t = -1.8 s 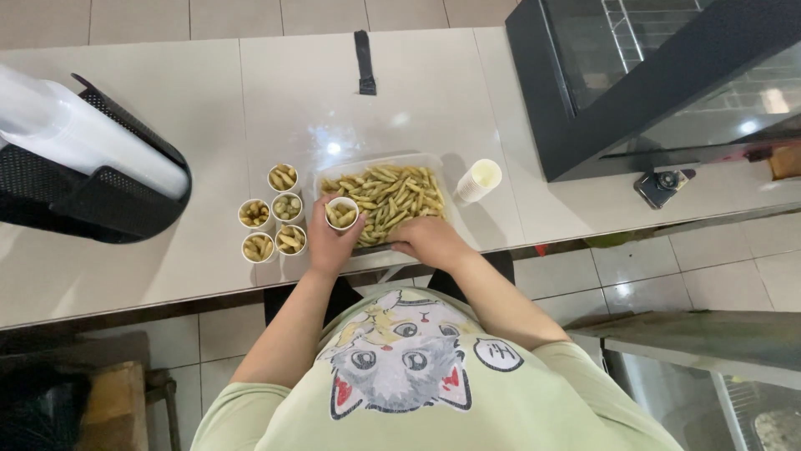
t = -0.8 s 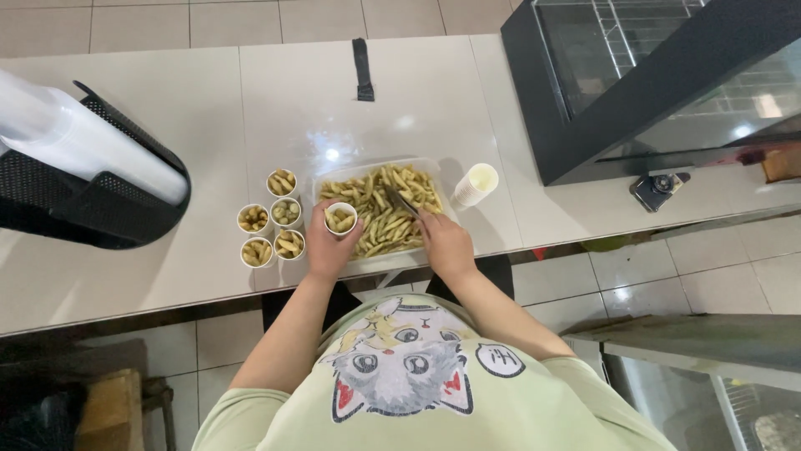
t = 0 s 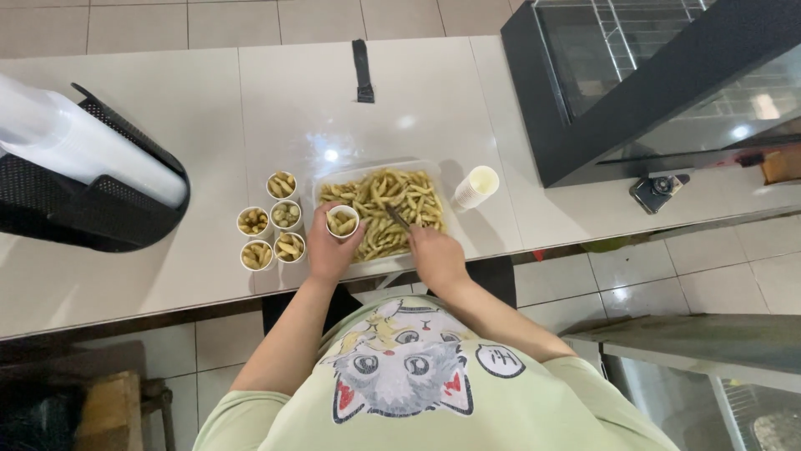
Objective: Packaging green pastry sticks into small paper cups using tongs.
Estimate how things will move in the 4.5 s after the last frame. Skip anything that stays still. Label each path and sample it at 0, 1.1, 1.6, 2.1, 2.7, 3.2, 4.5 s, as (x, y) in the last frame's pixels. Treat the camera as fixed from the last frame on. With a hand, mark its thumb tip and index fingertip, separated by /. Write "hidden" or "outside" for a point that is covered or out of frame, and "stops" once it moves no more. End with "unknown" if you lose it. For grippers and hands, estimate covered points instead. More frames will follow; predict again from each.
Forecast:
metal tongs: (399, 219) (396, 219) (385, 203) (391, 201) (444, 190) (415, 209) (418, 205)
right hand: (411, 237)/(416, 236) (407, 234)/(411, 228) (399, 219)/(401, 211) (402, 221)/(401, 208) (450, 207)/(454, 196) (428, 224)/(429, 217) (434, 214)/(437, 211)

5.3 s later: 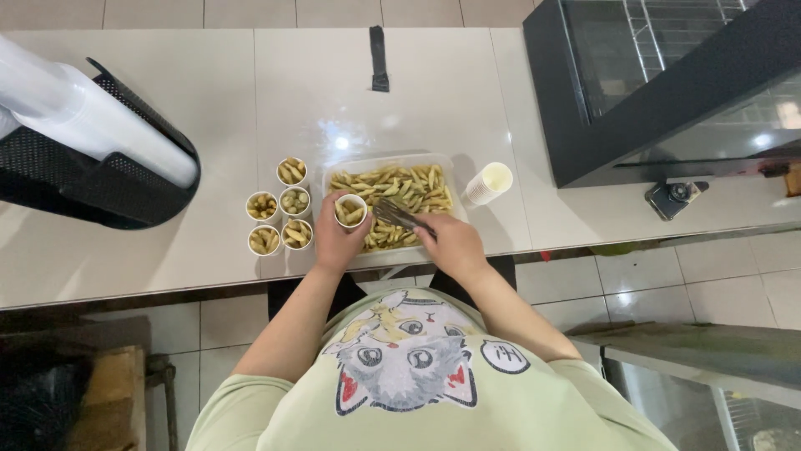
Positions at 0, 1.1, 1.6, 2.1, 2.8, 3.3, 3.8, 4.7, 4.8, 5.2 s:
metal tongs: (403, 218) (413, 191) (386, 206) (388, 211) (416, 194) (409, 214) (395, 243) (413, 197) (423, 195) (436, 190)
right hand: (416, 230)/(416, 219) (428, 209)/(429, 197) (406, 225)/(406, 211) (408, 227)/(407, 214) (429, 211)/(430, 200) (423, 229)/(424, 219) (415, 244)/(413, 233) (426, 217)/(427, 205) (435, 215)/(438, 206) (447, 206)/(449, 198)

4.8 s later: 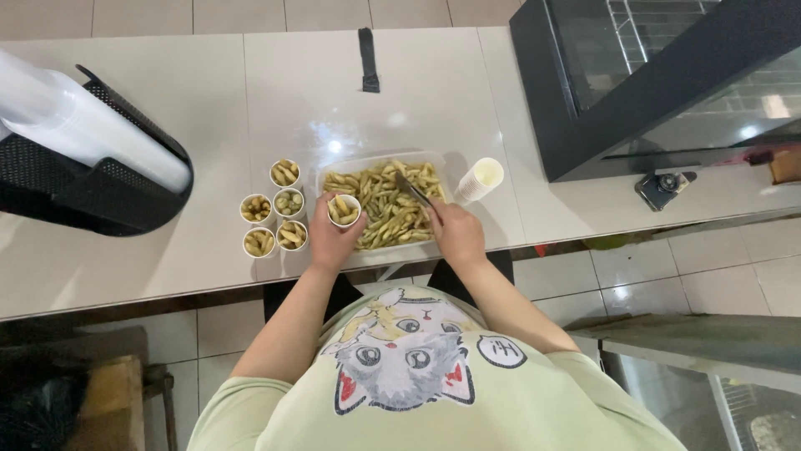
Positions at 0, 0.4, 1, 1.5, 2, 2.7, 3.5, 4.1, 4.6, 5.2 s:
metal tongs: (416, 193) (428, 187) (384, 226) (375, 189) (431, 181) (405, 211) (404, 195) (403, 193) (407, 193) (387, 215)
right hand: (428, 212)/(430, 202) (439, 202)/(441, 195) (397, 239)/(401, 235) (394, 217)/(385, 201) (441, 209)/(440, 196) (418, 225)/(421, 220) (415, 209)/(418, 201) (418, 212)/(422, 196) (420, 212)/(423, 198) (413, 227)/(409, 212)

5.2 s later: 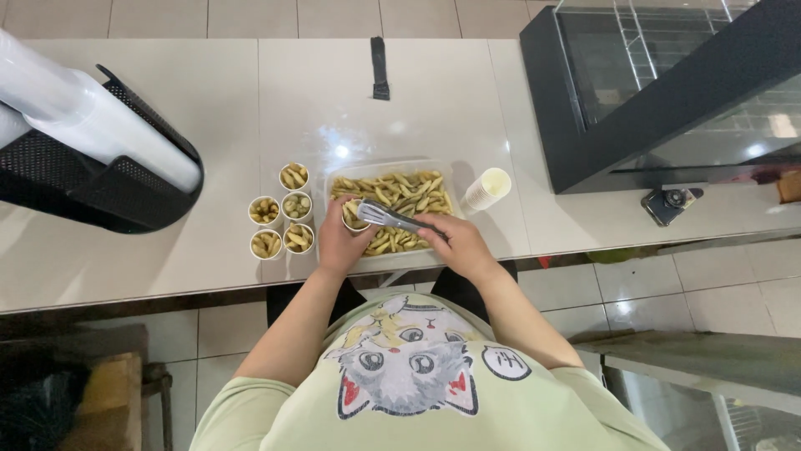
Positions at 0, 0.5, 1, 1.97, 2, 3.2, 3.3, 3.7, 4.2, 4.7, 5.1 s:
metal tongs: (396, 220) (405, 210) (396, 225) (418, 212) (414, 212) (387, 226) (389, 220) (438, 195) (431, 210) (408, 212) (389, 211)
right hand: (420, 233)/(417, 218) (429, 223)/(428, 209) (420, 235)/(418, 223) (429, 230)/(433, 220) (427, 231)/(431, 223) (397, 246)/(394, 234) (402, 238)/(402, 227) (447, 214)/(450, 203) (438, 225)/(445, 222) (421, 228)/(424, 220) (402, 228)/(405, 217)

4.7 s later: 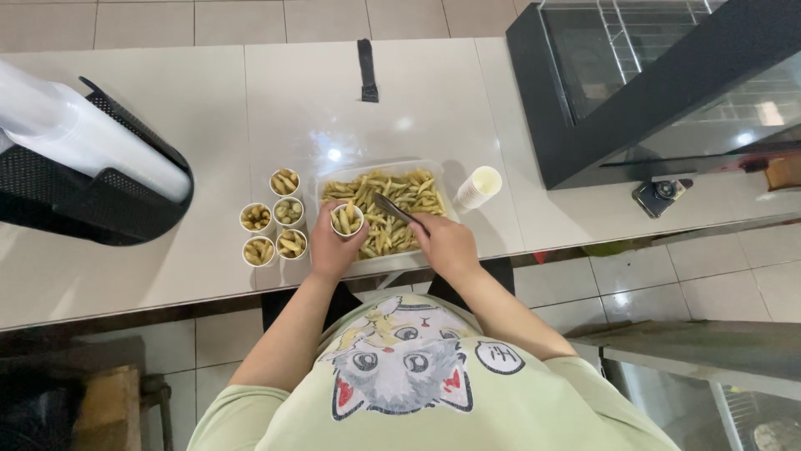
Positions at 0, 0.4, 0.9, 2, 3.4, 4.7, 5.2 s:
metal tongs: (398, 212) (380, 211) (427, 199) (423, 193) (392, 221) (416, 199) (411, 208)
right hand: (412, 227)/(414, 219) (393, 228)/(396, 216) (443, 203)/(447, 205) (440, 201)/(444, 203) (415, 230)/(417, 219) (428, 214)/(435, 203) (422, 235)/(437, 218)

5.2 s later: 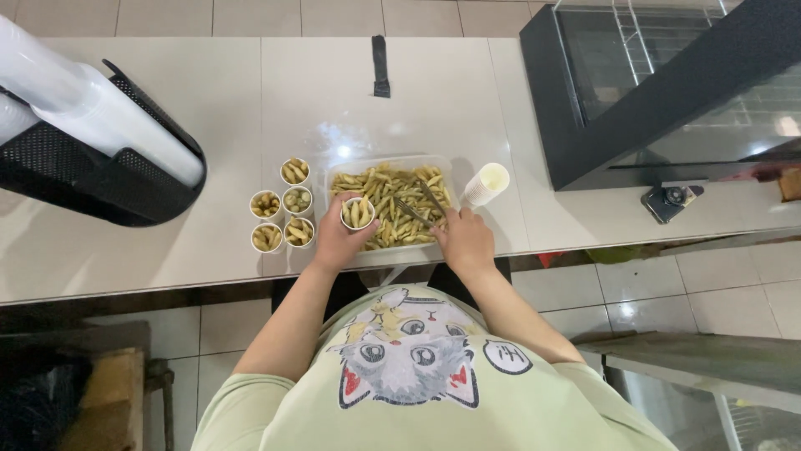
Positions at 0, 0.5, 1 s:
white paper cup of pastry sticks: (358, 214) (371, 225) (386, 230)
left hand: (377, 222)/(359, 199) (392, 237)/(376, 209) (405, 246)/(387, 213)
right hand: (432, 232)/(448, 216) (402, 243)/(404, 214) (403, 252)/(399, 219)

